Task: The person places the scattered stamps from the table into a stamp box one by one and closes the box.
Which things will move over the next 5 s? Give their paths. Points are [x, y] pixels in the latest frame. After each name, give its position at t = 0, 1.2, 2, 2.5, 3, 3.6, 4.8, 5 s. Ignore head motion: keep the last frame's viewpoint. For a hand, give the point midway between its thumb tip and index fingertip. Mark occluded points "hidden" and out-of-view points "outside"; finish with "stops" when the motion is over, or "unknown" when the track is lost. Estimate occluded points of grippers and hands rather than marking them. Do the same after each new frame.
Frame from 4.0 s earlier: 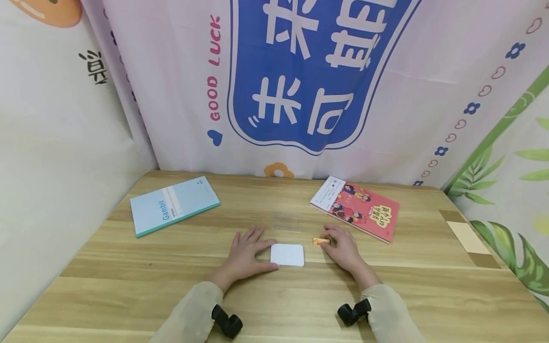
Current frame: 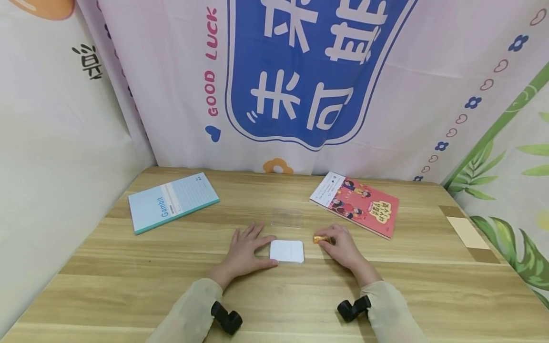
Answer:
orange and yellow stamp: [321, 239] [310, 235] [280, 250] stops
right hand: [310, 238] [302, 231] [271, 245] [272, 246] [272, 246] [310, 227] [333, 233] [332, 235]

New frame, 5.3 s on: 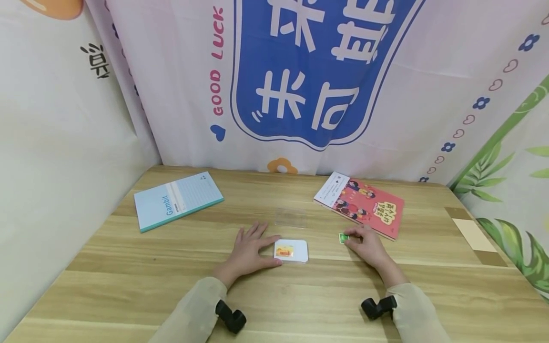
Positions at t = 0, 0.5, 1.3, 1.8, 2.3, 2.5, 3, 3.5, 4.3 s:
green stamp: [344, 238] [344, 239] [344, 239] [344, 240] [324, 238] [314, 241] [304, 249] stops
right hand: [336, 237] [337, 239] [334, 239] [335, 235] [316, 232] [307, 236] [295, 244] stops

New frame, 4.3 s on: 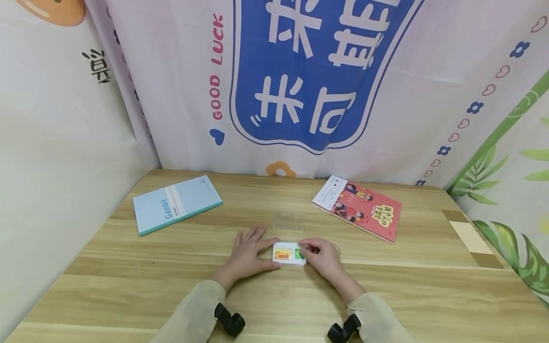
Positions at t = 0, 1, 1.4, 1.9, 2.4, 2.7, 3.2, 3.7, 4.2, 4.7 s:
clear plastic box lid: [290, 221] [290, 221] [290, 221] [289, 221] [290, 225] [290, 232] [289, 247] stops
left hand: [273, 251] [269, 217] unknown
right hand: [292, 247] [296, 221] [294, 221] [293, 221] [295, 222] [297, 231] [296, 246] [296, 252] stops

